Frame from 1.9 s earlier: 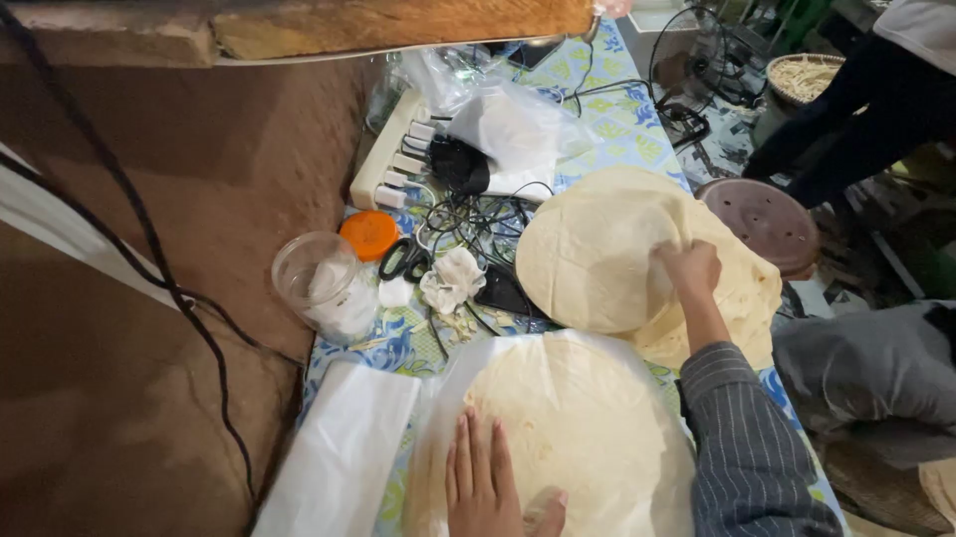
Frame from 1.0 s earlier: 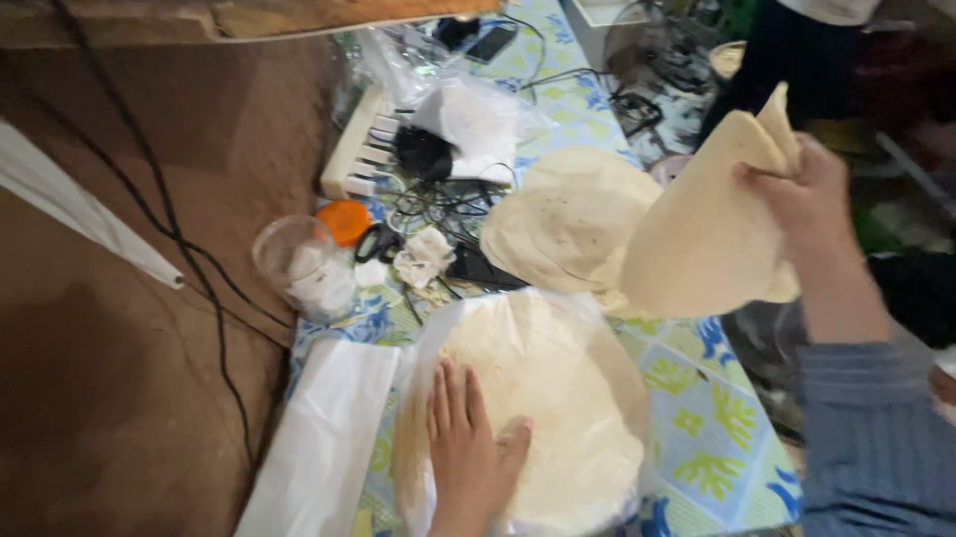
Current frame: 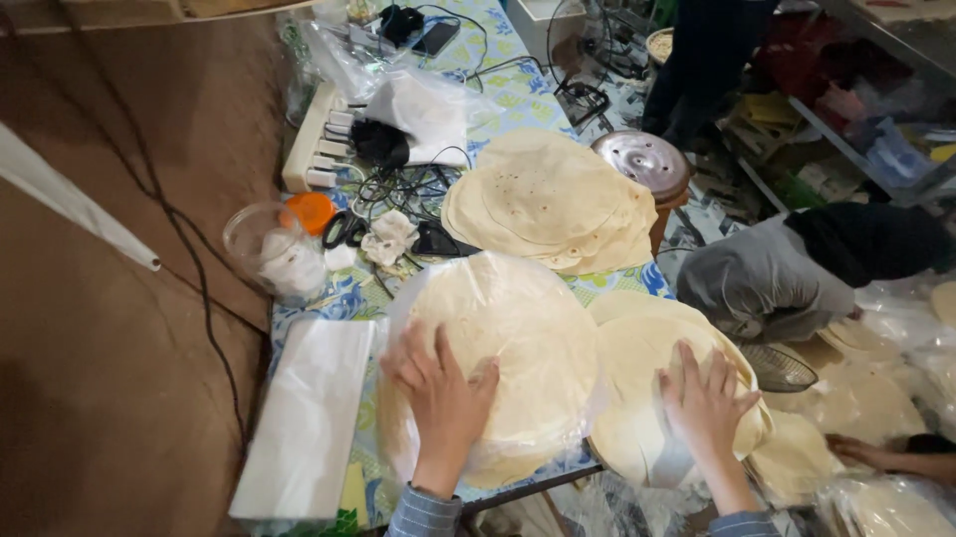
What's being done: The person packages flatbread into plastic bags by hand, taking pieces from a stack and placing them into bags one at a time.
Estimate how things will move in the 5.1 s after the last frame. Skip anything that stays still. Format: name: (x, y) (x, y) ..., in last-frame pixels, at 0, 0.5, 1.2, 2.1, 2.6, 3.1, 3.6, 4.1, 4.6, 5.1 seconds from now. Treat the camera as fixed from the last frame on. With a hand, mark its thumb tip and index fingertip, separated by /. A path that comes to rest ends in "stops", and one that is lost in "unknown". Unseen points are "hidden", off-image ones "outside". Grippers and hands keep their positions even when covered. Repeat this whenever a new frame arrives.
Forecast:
small stack of flatbreads: (672, 385) (612, 431) (522, 454) stops
plain pale flatbread: hidden hidden hidden (637, 429) (680, 516) (688, 471) (587, 474) (475, 342) (478, 351) (455, 359)
left hand: (495, 360)/(438, 327) (491, 385)/(454, 353) (469, 408)/(443, 369) (509, 435)/(493, 392) outside/(628, 494) outside/(618, 494) (473, 488)/(494, 470) (418, 353)/(419, 350) (414, 348)/(405, 330) (431, 384)/(367, 329)
right hand: (663, 374)/(685, 340) (729, 378)/(730, 384) (672, 382)/(685, 363) (665, 410)/(664, 402) (829, 441)/(819, 437) (853, 446)/(862, 451) (717, 324)/(703, 314) (570, 315)/(565, 306) (582, 323)/(573, 315) (560, 371)/(584, 296)

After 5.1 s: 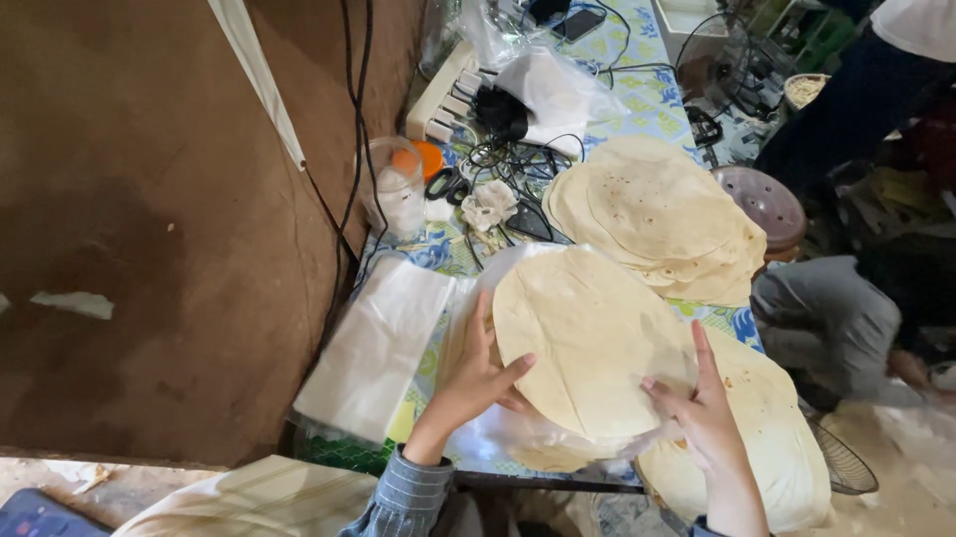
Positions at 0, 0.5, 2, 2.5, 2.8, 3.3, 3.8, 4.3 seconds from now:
clear plastic bag: hidden hidden (483, 367) (547, 353) (594, 384) (594, 346) (592, 352) (582, 351)
left hand: (531, 359)/(478, 291) (511, 337)/(480, 284) (462, 335)/(449, 331) (486, 359)/(456, 334) (521, 347)/(497, 300) (510, 291)/(514, 261) (498, 304)/(520, 248) (505, 290)/(479, 251)
right hand: (649, 388)/(690, 324) (665, 384)/(672, 335) (612, 385)/(612, 351) (630, 365)/(615, 360) (683, 366)/(678, 351) (670, 320)/(687, 281) (672, 318)/(717, 259) (669, 325)/(671, 286)

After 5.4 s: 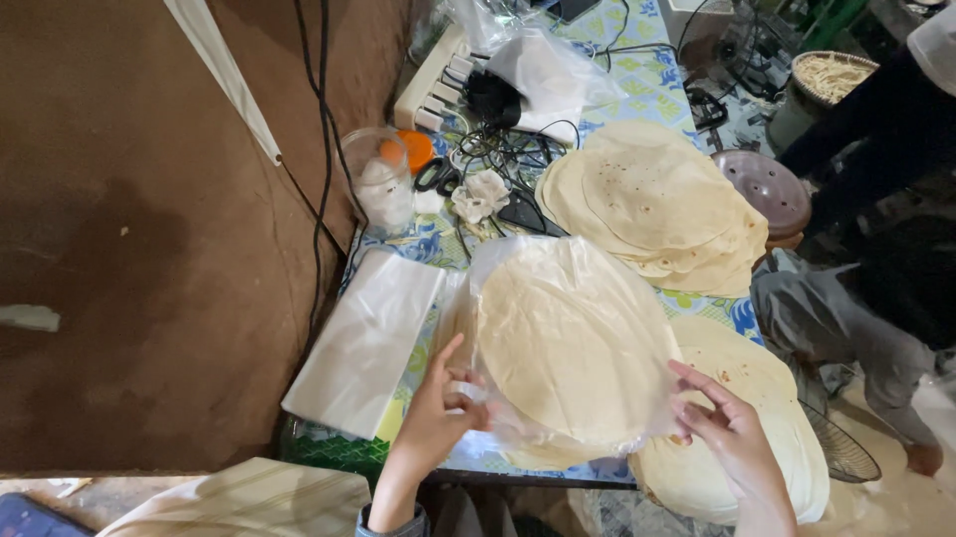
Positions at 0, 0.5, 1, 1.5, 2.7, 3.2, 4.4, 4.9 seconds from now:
flatbread with dark burn spot: hidden hidden hidden hidden hidden hidden (784, 413) (687, 409)
left hand: (489, 413)/(459, 338) (558, 322)/(522, 275) (550, 335)/(488, 277) (500, 336)/(474, 294) (555, 404)/(561, 373) (635, 499)/(652, 458) (634, 491)/(643, 456) (630, 497)/(643, 455)
right hand: (680, 408)/(675, 369) (640, 334)/(630, 291) (572, 319)/(596, 267) (652, 434)/(685, 393) (631, 439)/(650, 409) (667, 438)/(671, 431) (796, 418)/(784, 404) (701, 383)/(686, 370)

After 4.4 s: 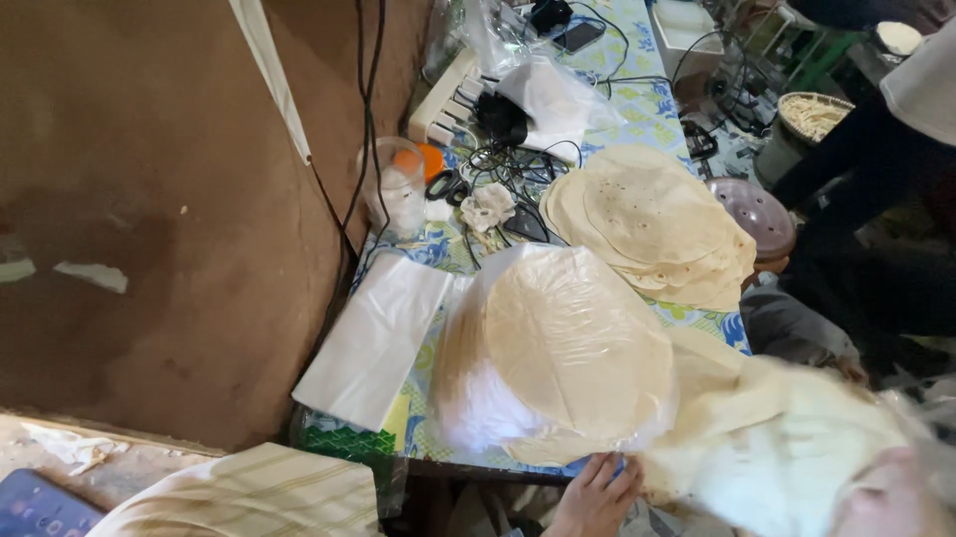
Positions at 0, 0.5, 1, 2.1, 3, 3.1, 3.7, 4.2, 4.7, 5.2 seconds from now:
flatbread with dark burn spot: (777, 440) (689, 430) (704, 452) outside (545, 507) (570, 518) (630, 504) (660, 526) (661, 499) (577, 359)
left hand: (628, 509)/(638, 474) (625, 513)/(638, 473) (615, 532)/(632, 476) (648, 515)/(653, 483) (558, 523)/(567, 470) (565, 527)/(578, 504) outside/(610, 489) outside (557, 517)/(562, 502) (500, 328)/(482, 302)
right hand: (788, 446)/(777, 432) (696, 406)/(683, 392) (710, 428)/(695, 410) outside (642, 452)/(657, 420) (642, 455)/(629, 438) (663, 508)/(648, 470) (695, 511)/(679, 484) unknown

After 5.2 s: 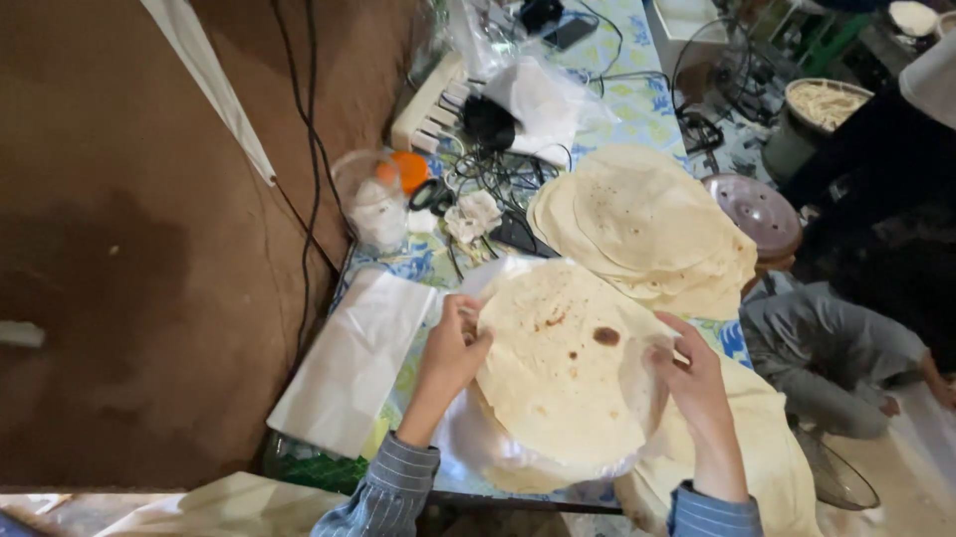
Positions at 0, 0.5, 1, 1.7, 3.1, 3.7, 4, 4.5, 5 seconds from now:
flatbread with dark burn spot: (571, 362) (557, 360) (533, 366) stops
clear plastic bag: hidden hidden hidden (372, 368) (401, 379) (543, 355) (547, 354) (549, 362) (542, 371)
left hand: (493, 334)/(473, 309) (419, 353)/(393, 333) (363, 394)/(348, 380) (391, 405)/(390, 387) (381, 402)/(370, 387) (464, 393)/(452, 378) (475, 395)/(466, 398) (467, 407)/(457, 414) (464, 422)/(448, 420)
right hand: (651, 364)/(659, 323) (637, 391)/(649, 344) (579, 389)/(592, 352) (393, 438)/(394, 415) (481, 339)/(464, 311) (644, 362)/(657, 325) (651, 392)/(669, 347) (652, 419)/(655, 378) (659, 434)/(654, 397)

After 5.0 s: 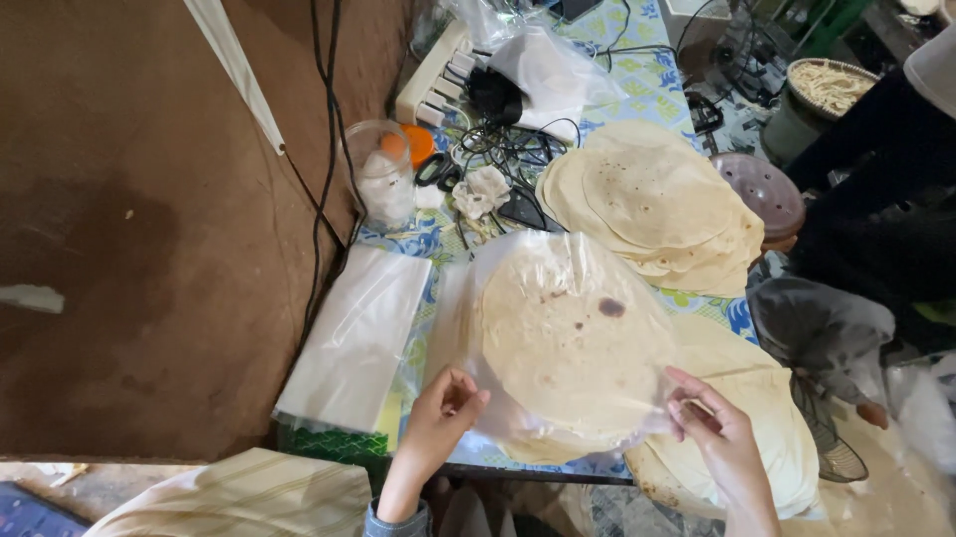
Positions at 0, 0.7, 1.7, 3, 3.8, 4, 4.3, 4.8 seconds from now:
flatbread with light brown spots: hidden hidden hidden (732, 447) (576, 341) (578, 346) (585, 319) (583, 324)
left hand: (483, 393)/(466, 391) (576, 321)/(557, 283) (488, 350)/(480, 309) (568, 420)/(569, 410) (499, 319)/(481, 319) (502, 313)/(486, 316) (499, 294)/(484, 293) (503, 324)/(485, 291)
right hand: (672, 408)/(669, 373) (587, 314)/(604, 278) (664, 420)/(680, 383) unknown

